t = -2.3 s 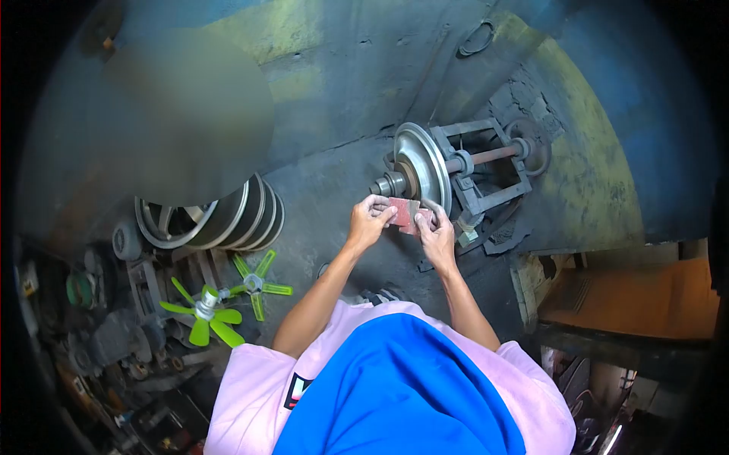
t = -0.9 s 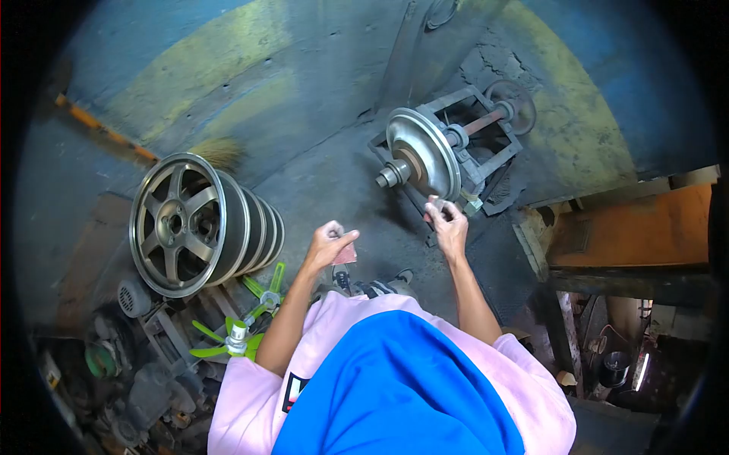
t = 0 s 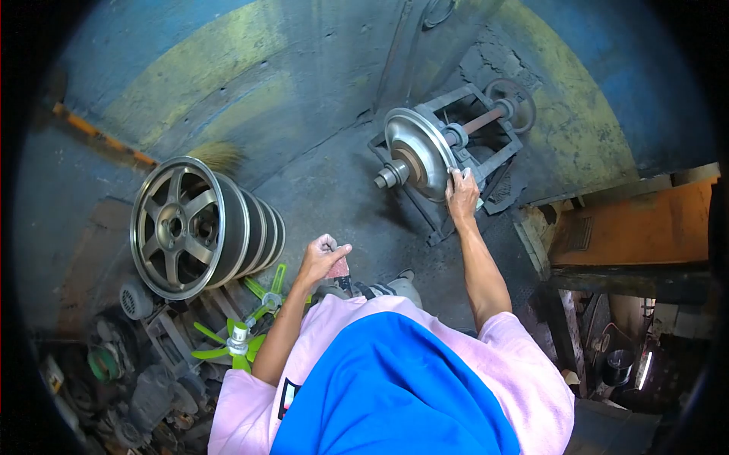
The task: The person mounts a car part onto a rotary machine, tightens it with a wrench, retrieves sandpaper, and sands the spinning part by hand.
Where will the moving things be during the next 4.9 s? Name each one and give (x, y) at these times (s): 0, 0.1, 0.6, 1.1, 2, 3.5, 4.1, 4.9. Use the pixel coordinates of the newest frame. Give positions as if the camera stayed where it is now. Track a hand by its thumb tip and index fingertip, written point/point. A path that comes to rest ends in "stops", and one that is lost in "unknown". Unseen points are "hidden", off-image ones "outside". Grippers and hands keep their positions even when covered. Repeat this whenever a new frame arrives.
small worn grayish sandpaper piece: (452, 172) (451, 171) (450, 168) (445, 161) (451, 160) (443, 155) (442, 156) (452, 149)
right hand: (452, 179)/(453, 170) (452, 179)/(452, 168) (452, 177)/(451, 167) (446, 168)/(446, 159) (453, 171)/(449, 159) (446, 166)/(443, 154) (448, 172)/(442, 157) (452, 160)/(449, 151)

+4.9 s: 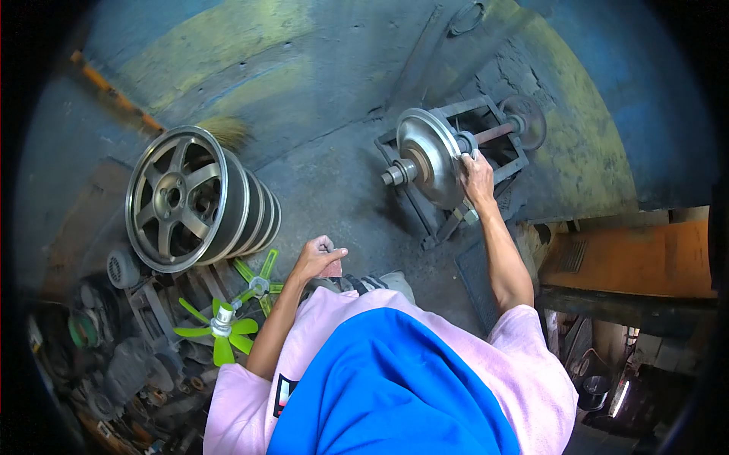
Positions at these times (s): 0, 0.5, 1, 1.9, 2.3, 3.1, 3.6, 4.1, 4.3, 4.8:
red sandpaper piece: (331, 268) (328, 270) (335, 269) (327, 270) (324, 270) (350, 254) (335, 265) stops
small worn grayish sandpaper piece: (465, 156) (465, 155) (457, 164) (456, 159) (457, 165) (468, 195) (464, 179) (466, 167) stops
left hand: (345, 252)/(332, 255) (341, 254)/(328, 257) (348, 254)/(335, 256) (340, 253)/(328, 256) (336, 254)/(325, 256) (364, 233)/(357, 240) (345, 245)/(339, 253) stops
right hand: (463, 166)/(461, 157) (463, 164)/(463, 155) (456, 173)/(457, 161) (453, 168)/(457, 160) (454, 172)/(458, 166) (466, 199)/(471, 197) (458, 184)/(462, 179) (464, 174)/(466, 171) stops

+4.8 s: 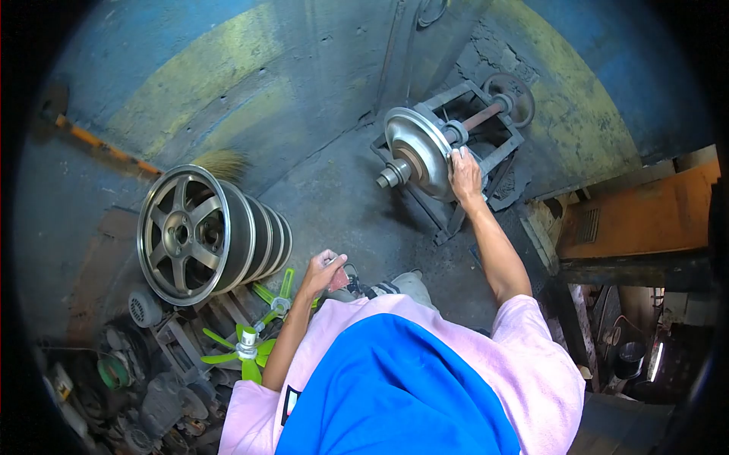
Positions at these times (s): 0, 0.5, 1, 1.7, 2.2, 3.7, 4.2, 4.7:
red sandpaper piece: (338, 279) (342, 277) (357, 261) (483, 273) (510, 280) (459, 161) (458, 162) (454, 175)
small worn grayish sandpaper piece: (452, 154) (455, 151) (480, 198) hidden hidden hidden hidden hidden
left hand: (345, 257)/(340, 265) (349, 255)/(345, 263) (354, 242)/(356, 253) (472, 259)/(472, 259) (508, 272)/(508, 270) (466, 172)/(462, 168) (466, 173)/(459, 167) (458, 179)/(454, 179)
right hand: (452, 160)/(454, 155) (455, 157)/(458, 151) (476, 202)/(480, 199) (501, 278)/(500, 275) (517, 279)/(517, 283) (475, 158)/(463, 158) (475, 158)/(467, 161) (461, 163)/(452, 168)

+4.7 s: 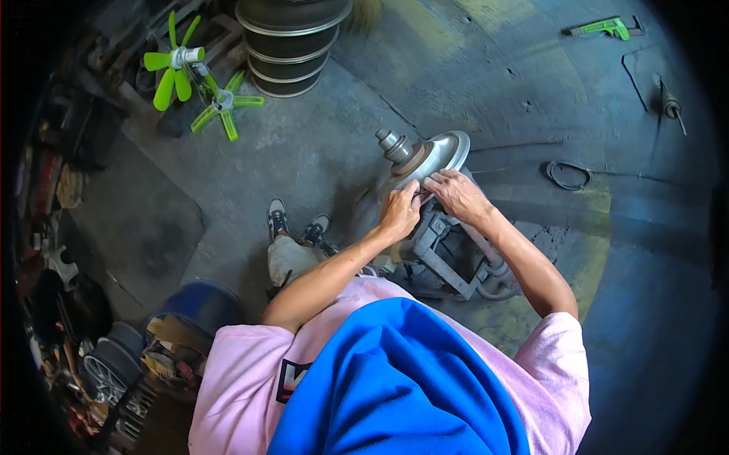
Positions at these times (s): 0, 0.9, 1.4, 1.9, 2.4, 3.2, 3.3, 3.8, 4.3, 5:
red sandpaper piece: (421, 190) (429, 191) (410, 173) (403, 168) (402, 170) (400, 172) (400, 172) (402, 171) (396, 141) (404, 168)
left hand: (419, 197)/(417, 192) (420, 197)/(420, 194) (406, 180)/(405, 174) (394, 177)/(402, 171) (392, 180)/(395, 180) (395, 177)/(400, 175) (395, 179)/(399, 177) (398, 177)/(396, 179) (390, 147)/(393, 142) (393, 177)/(395, 177)
right hand: (438, 194)/(430, 185) (441, 201)/(435, 192) (426, 177)/(420, 172) (415, 163)/(415, 162) (409, 167)/(411, 168) (407, 170)/(410, 170) (407, 171)/(411, 170) (411, 172)/(415, 171) (406, 138)/(409, 139) (413, 160)/(416, 162)

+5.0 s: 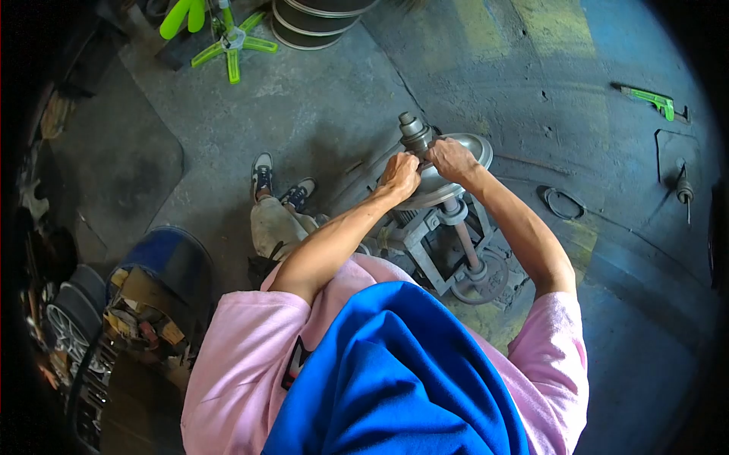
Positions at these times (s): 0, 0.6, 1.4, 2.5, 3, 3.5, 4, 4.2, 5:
red sandpaper piece: (424, 163) (421, 163) (421, 163) (423, 161) (423, 161) (421, 159) (422, 162) (421, 162) (425, 131)
left hand: (411, 169)/(411, 169) (412, 168)/(411, 169) (415, 168)/(414, 169) (418, 167)/(423, 163) (420, 164)/(420, 162) (420, 165)/(421, 163) (421, 167)/(422, 164) (421, 166)/(423, 163) (415, 138)/(418, 130)
right hand: (436, 158)/(438, 160) (432, 160)/(435, 161) (432, 164)/(433, 164) (435, 164)/(436, 166) (434, 161)/(435, 160) (434, 163)/(434, 161) (434, 163)/(434, 165) (436, 165)/(435, 165) (436, 129)/(435, 129)

